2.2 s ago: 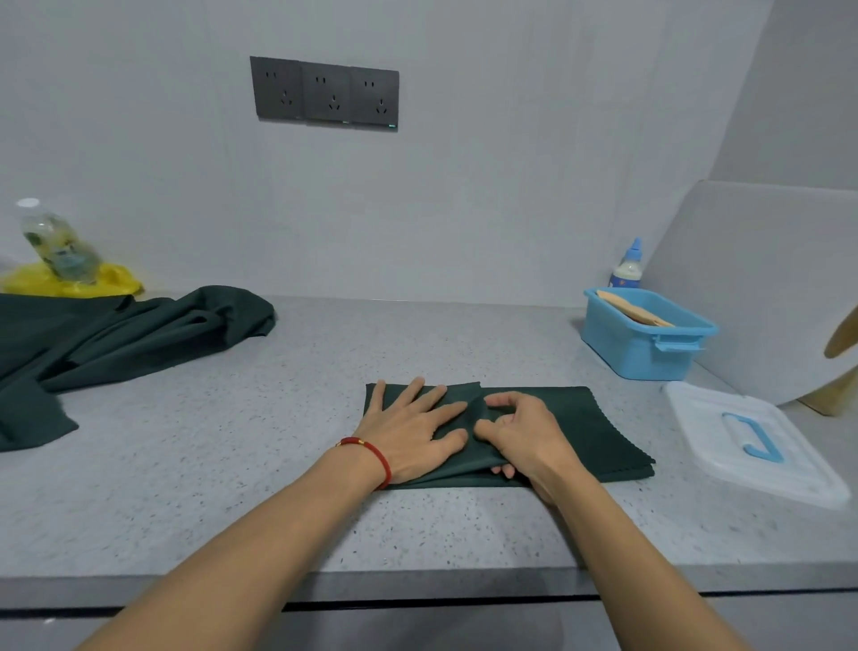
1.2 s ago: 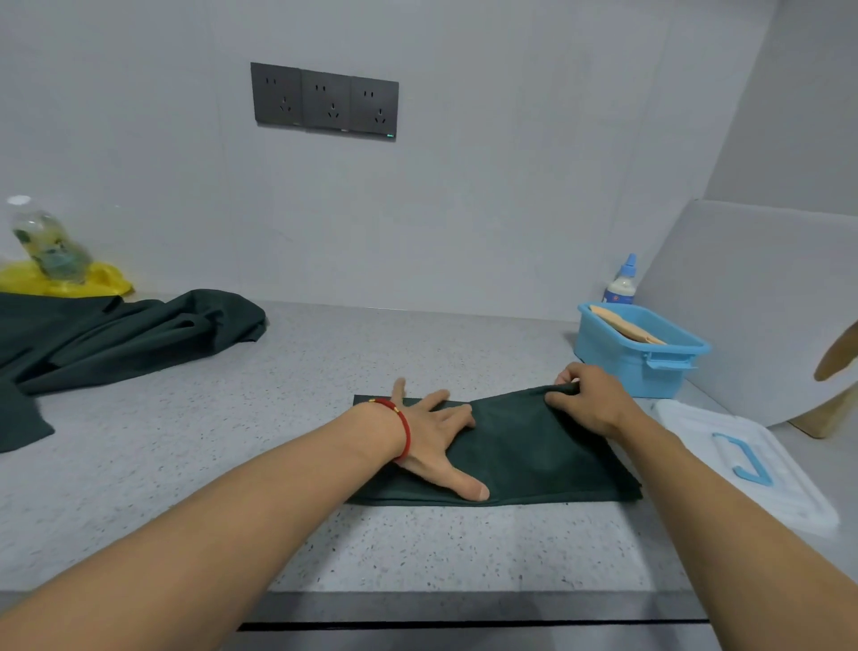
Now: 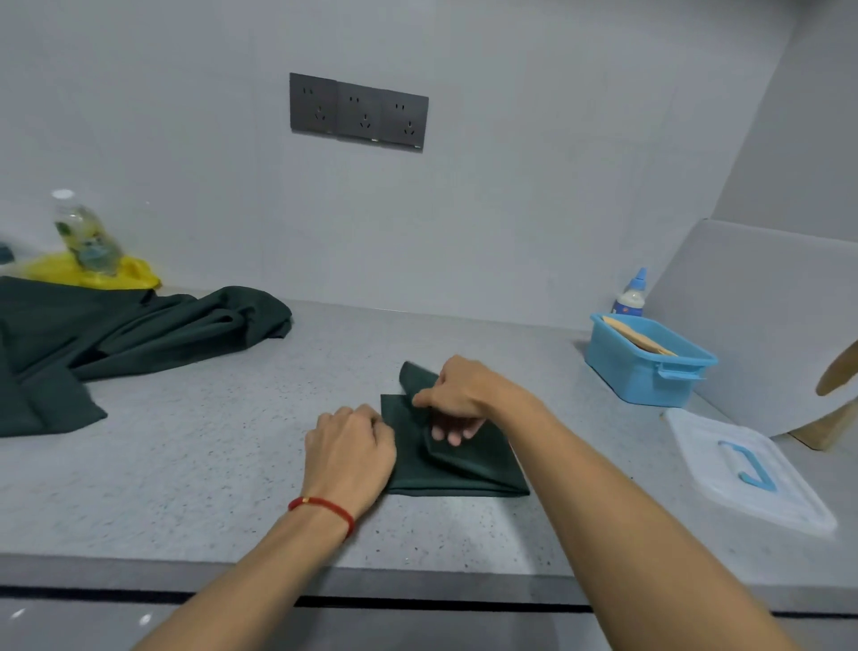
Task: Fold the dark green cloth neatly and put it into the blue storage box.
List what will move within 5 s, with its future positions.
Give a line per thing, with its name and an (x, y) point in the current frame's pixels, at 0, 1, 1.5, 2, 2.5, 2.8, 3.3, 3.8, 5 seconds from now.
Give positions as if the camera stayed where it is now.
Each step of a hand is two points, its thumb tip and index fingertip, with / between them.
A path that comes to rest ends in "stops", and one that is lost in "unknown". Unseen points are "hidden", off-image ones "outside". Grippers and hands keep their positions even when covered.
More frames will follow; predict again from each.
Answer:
dark green cloth: (453, 450) (423, 451) (419, 453) (427, 454) (431, 449) (423, 457) (420, 446) (432, 426) (448, 427)
left hand: (374, 417)/(380, 436) (349, 415)/(344, 384) (347, 412)/(353, 384) (407, 426)/(385, 392) (433, 434)/(403, 398) (396, 441)/(373, 404) (381, 425)/(378, 390) (399, 381)/(409, 333) (389, 402)/(395, 397)
right hand: (416, 397)/(434, 420) (472, 410)/(490, 432) (425, 431)/(428, 397) (452, 422)/(446, 392) (448, 425)/(445, 395) (449, 427)/(447, 396) (454, 421)/(459, 392) (460, 405)/(491, 365) (501, 416)/(493, 402)

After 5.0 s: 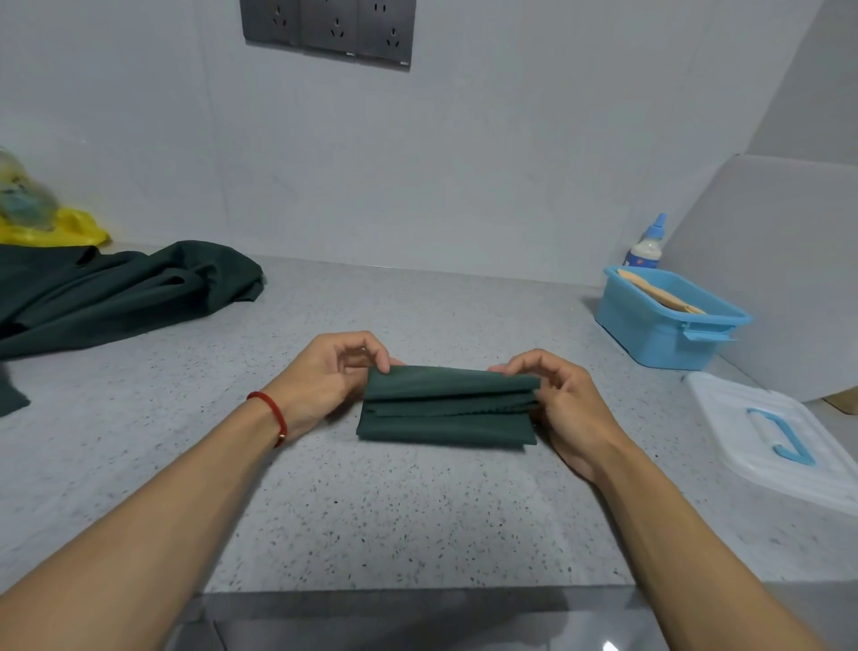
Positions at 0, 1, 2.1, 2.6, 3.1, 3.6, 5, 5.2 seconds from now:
dark green cloth: (449, 405) (455, 411) (434, 416) (455, 421) (461, 413) (575, 345) (661, 299) (657, 300)
left hand: (379, 378)/(386, 373) (438, 399)/(444, 359) (374, 411)/(384, 375) (385, 428)/(434, 392) (407, 419)/(393, 395) (509, 330)/(498, 291) (646, 292)/(605, 278) (647, 296)/(606, 281)
right hand: (510, 391)/(501, 376) (494, 400)/(489, 385) (502, 403)/(492, 388) (501, 407)/(500, 394) (528, 395)/(528, 376) (638, 358)/(636, 351) (648, 306)/(671, 326) (655, 318)/(676, 329)

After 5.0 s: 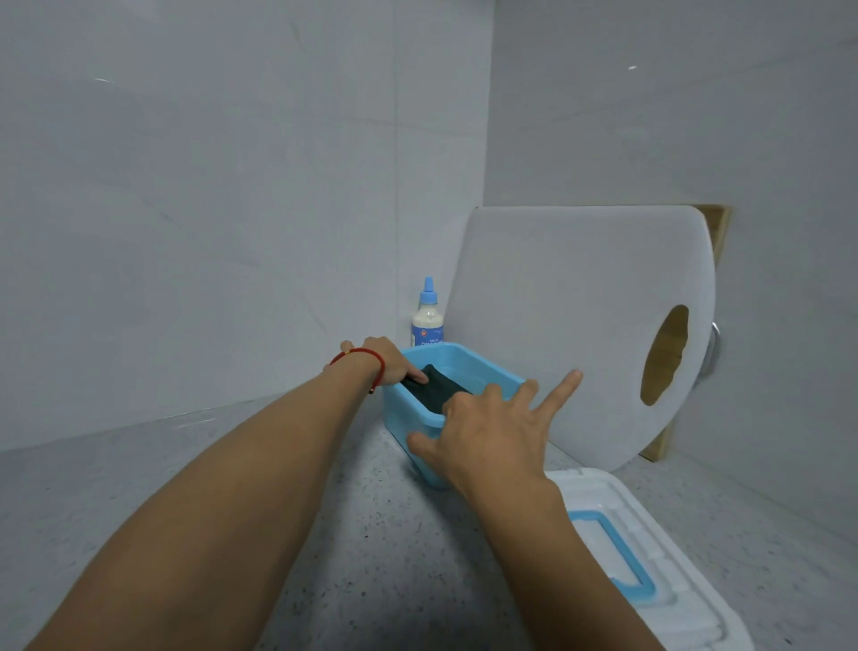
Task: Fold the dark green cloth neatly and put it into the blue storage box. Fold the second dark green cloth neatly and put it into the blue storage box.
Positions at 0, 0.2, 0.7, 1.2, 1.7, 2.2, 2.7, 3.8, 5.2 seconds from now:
left hand: (431, 375)/(388, 366) (433, 379)/(389, 369) (354, 423)/(376, 379) outside unknown
right hand: (414, 415)/(455, 426) (433, 423)/(461, 430) (399, 441)/(416, 393) outside outside outside outside (189, 535)/(206, 531) (133, 516)/(212, 487)

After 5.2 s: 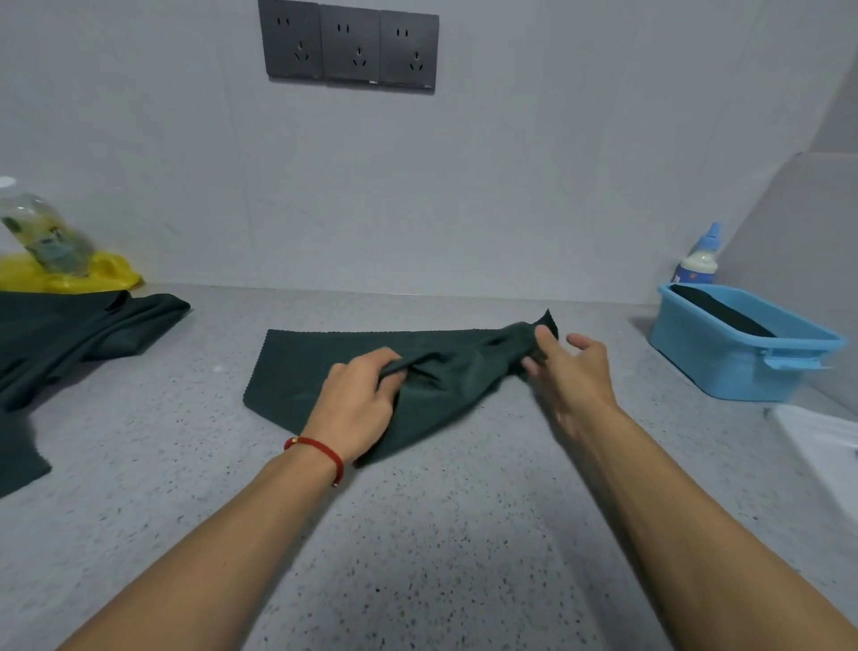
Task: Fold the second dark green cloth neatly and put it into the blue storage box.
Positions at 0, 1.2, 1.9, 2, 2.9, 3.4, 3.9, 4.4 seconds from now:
dark green cloth: (409, 380) (435, 382) (450, 368) (443, 367) (474, 388) (457, 391) (456, 423) (460, 420)
left hand: (396, 367)/(405, 384) (406, 385)/(382, 348) (469, 411)/(433, 369) (485, 436)/(460, 394) (288, 398)/(300, 371) (252, 371)/(286, 346) (217, 414)/(267, 418) (441, 489)/(434, 437)
right hand: (533, 335)/(561, 336) (504, 342)/(525, 380) (520, 370)/(529, 372) (525, 354)/(532, 346) (617, 465)/(585, 444) (613, 476)/(587, 464) (580, 517)/(562, 444) (522, 502)/(531, 434)

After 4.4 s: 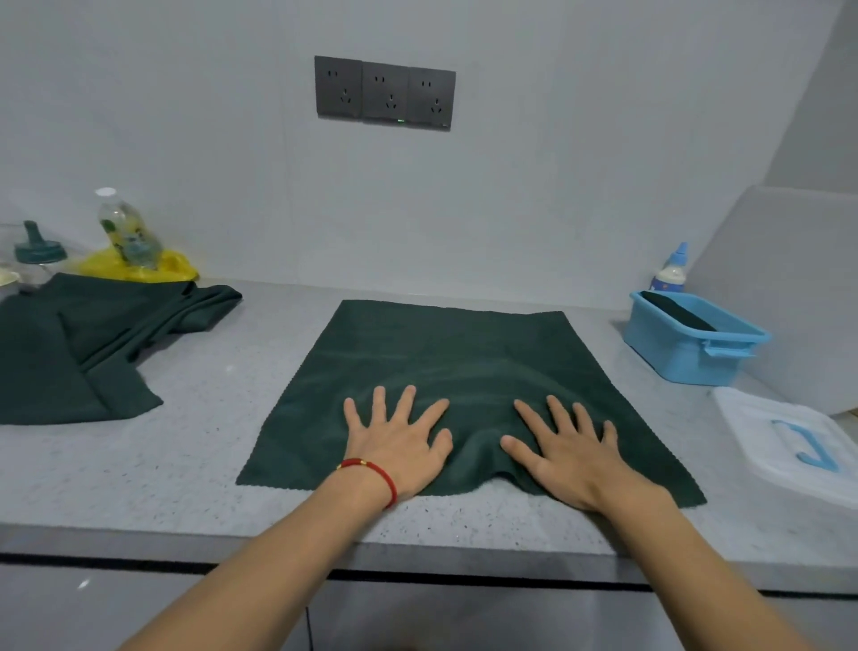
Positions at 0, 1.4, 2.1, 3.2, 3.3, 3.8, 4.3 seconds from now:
dark green cloth: (463, 396) (458, 381) (456, 365) (463, 360) (461, 360) (456, 365) (462, 379)
left hand: (447, 428)/(442, 396) (332, 389)/(326, 385) (320, 346)/(312, 359) (451, 348)/(452, 343) (454, 366)/(458, 352) (394, 358)/(393, 339) (379, 370)/(374, 346)
right hand: (506, 435)/(518, 398) (601, 399)/(603, 405) (603, 375)/(616, 365) (477, 350)/(486, 336) (461, 365)/(464, 342) (545, 380)/(564, 360) (574, 400)/(589, 374)

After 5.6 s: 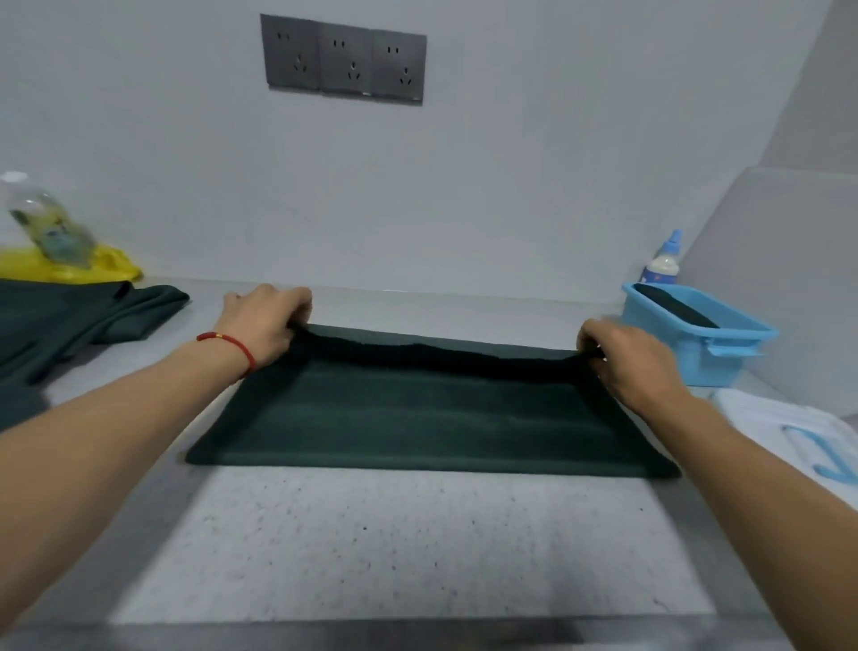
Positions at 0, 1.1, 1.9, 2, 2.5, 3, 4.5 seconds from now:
dark green cloth: (436, 403) (440, 425) (439, 428) (435, 429) (444, 425) stops
left hand: (280, 328)/(298, 322) (240, 442)/(263, 437) (417, 404)/(428, 375) (422, 412)/(430, 380) (348, 393)/(357, 363) (302, 385)/(310, 356) (306, 387)/(312, 357)
right hand: (592, 357)/(588, 351) (644, 463)/(622, 449) (455, 392)/(454, 361) (437, 412)/(439, 378) (552, 409)/(567, 380) (566, 397)/(581, 367) (350, 461)/(371, 377)

